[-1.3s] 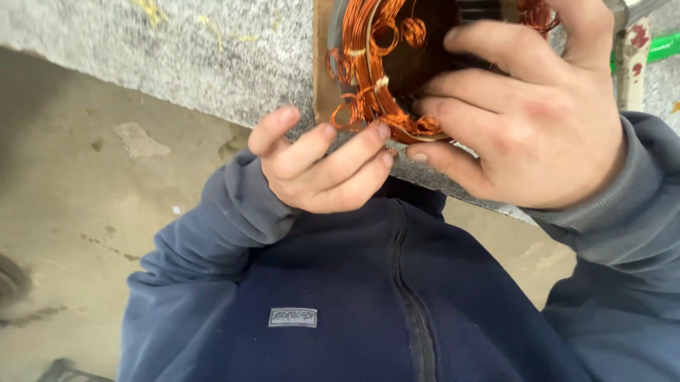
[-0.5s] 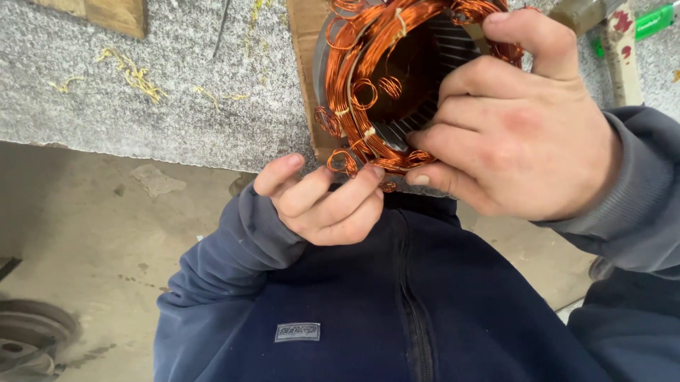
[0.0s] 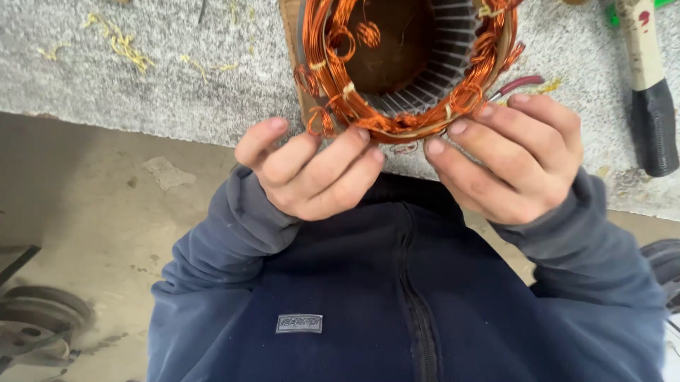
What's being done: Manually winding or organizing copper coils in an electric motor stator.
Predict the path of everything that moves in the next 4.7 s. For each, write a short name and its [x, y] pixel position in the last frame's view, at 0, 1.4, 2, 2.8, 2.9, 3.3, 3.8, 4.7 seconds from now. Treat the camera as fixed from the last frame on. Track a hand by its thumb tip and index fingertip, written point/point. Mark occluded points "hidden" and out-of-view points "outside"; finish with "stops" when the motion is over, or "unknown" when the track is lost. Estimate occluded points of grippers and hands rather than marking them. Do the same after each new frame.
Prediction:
motor stator with copper windings: [404, 40] [390, 123] [396, 103] [405, 55] [409, 46] [411, 23] [402, 12] [396, 19]
right hand: [440, 149]/[428, 148] [446, 128]/[432, 130] [421, 127]/[409, 135] [452, 148]/[446, 106] [447, 153]/[438, 108] [442, 150]/[440, 102] [418, 128]/[448, 73] [433, 126]/[436, 91]

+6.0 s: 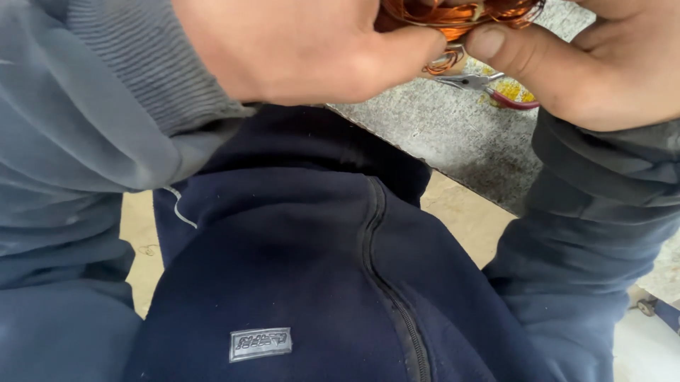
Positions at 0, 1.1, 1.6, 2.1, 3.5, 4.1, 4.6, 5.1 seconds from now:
motor stator with copper windings: hidden [446, 28] [480, 32] outside outside [469, 26] [464, 11] outside

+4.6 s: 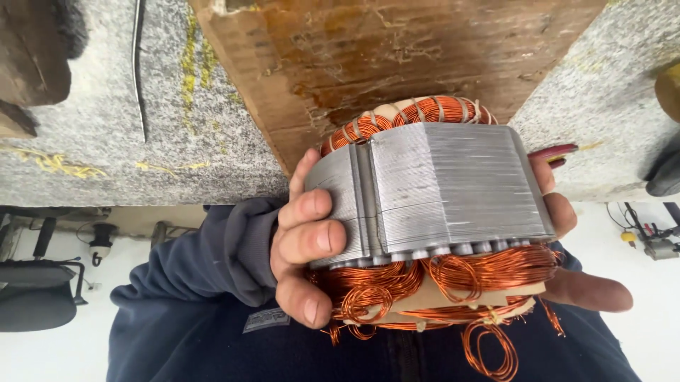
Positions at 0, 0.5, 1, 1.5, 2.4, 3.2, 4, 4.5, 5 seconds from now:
motor stator with copper windings: [430, 207] [437, 202] [462, 276] [439, 270] [413, 246] [380, 221] [480, 271] [486, 314] [467, 354]
left hand: [340, 299]/[316, 306] [505, 300]/[438, 273] [397, 298]/[260, 312] [390, 293]/[306, 325] [360, 308]/[353, 293] [343, 339]/[347, 321] [366, 324]/[277, 339] outside/[334, 320] [335, 372]/[292, 319]
right hand: [640, 215]/[623, 143] [665, 222]/[622, 162] [522, 291]/outside [478, 274]/[668, 230] [484, 217]/[571, 189] [474, 195]/[605, 157] [510, 252]/outside [492, 311]/[586, 266] outside

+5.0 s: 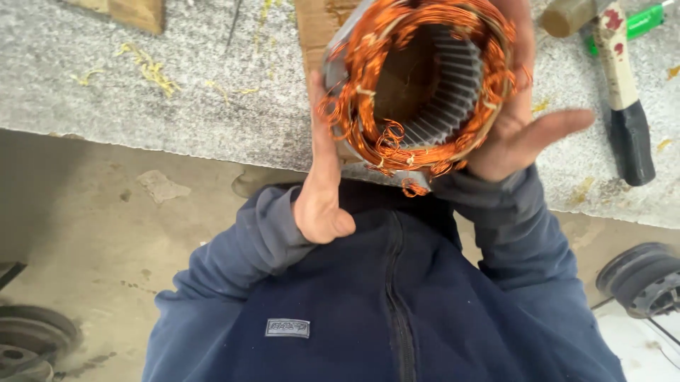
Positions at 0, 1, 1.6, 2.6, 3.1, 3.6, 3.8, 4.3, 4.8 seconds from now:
motor stator with copper windings: [420, 80] [401, 73] [399, 85] hidden hidden [424, 136] [420, 127] [405, 94] [403, 91]
red-handled needle-nose pliers: [485, 129] [485, 129] [485, 129] [457, 181] [456, 187] [442, 177] [428, 170] [419, 154] [414, 159]
left hand: [346, 227]/[317, 104] [317, 130]/[322, 119] [364, 152]/[384, 148] [342, 149]/[358, 139] unknown
right hand: [594, 121]/[516, 16] [433, 118]/[449, 105] [463, 139]/[481, 101] [432, 189]/[420, 184] [428, 175]/[401, 164] [439, 178]/[407, 166] [443, 180]/[410, 173] [441, 180]/[406, 172] [415, 191]/[407, 189]

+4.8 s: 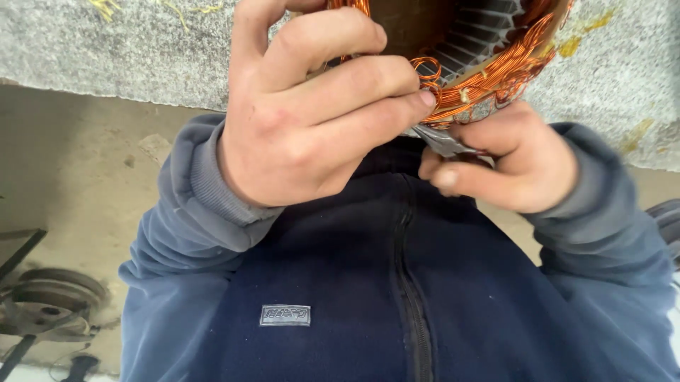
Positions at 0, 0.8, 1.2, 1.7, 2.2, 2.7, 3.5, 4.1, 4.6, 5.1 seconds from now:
motor stator with copper windings: [446, 37] [441, 63] [533, 47] [533, 47] [533, 47] [533, 47] [458, 68] [402, 65] [423, 83] [446, 86]
red-handled needle-nose pliers: [450, 146] [444, 213] [382, 300] [382, 276] [592, 273] [503, 228] [525, 286] [522, 279] hidden [546, 257]
short piece of pale tie string: hidden [401, 154] [336, 269] hidden hidden hidden hidden hidden hidden hidden
left hand: [361, 124]/[402, 93] [372, 130]/[404, 128] [355, 143]/[393, 129] [338, 238]/[340, 230] [141, 49]/[122, 30] [393, 156]/[433, 112] [362, 130]/[400, 117] [374, 138]/[407, 126] [375, 145]/[399, 122] [368, 143]/[391, 121]
right hand: [442, 171]/[430, 166] [404, 180]/[421, 168] [374, 263]/[377, 244] [381, 236]/[366, 212] [516, 207]/[495, 194] [473, 203]/[444, 178] [437, 139]/[453, 134] [438, 161]/[443, 143] [439, 148]/[449, 142] [454, 216]/[459, 187]

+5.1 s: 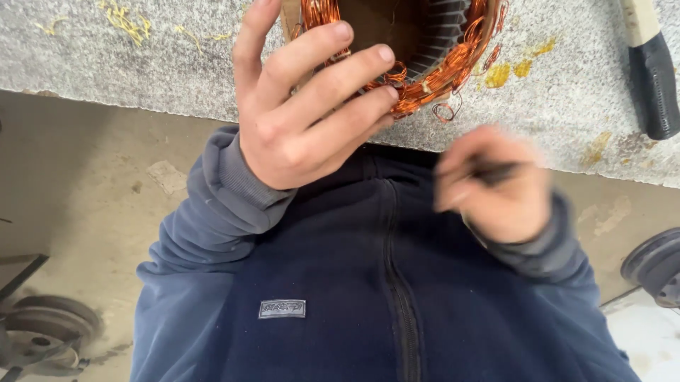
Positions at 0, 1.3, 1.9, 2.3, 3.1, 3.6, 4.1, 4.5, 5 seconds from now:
motor stator with copper windings: [399, 30] [422, 81] [418, 81] [402, 69] [381, 12] [399, 7] [396, 20] [392, 33] [373, 31]
red-handled needle-nose pliers: [491, 172] [440, 134] [449, 139] [443, 140] [425, 154] [416, 150] [410, 148] [403, 148] [408, 145]
left hand: [356, 120]/[373, 96] [345, 106]/[378, 79] [338, 107]/[369, 88] [338, 111]/[367, 89] [349, 116]/[375, 91] [348, 128]/[378, 95] [351, 122]/[379, 92] [348, 123]/[377, 98] [352, 123]/[376, 105]
right hand: [434, 190]/[437, 167] [451, 142]/[420, 136] [458, 141]/[433, 139] [456, 134]/[430, 124] [431, 158]/[428, 171] [428, 154]/[426, 177] [405, 175]/[430, 159] [403, 171]/[424, 159] [406, 163]/[426, 154]

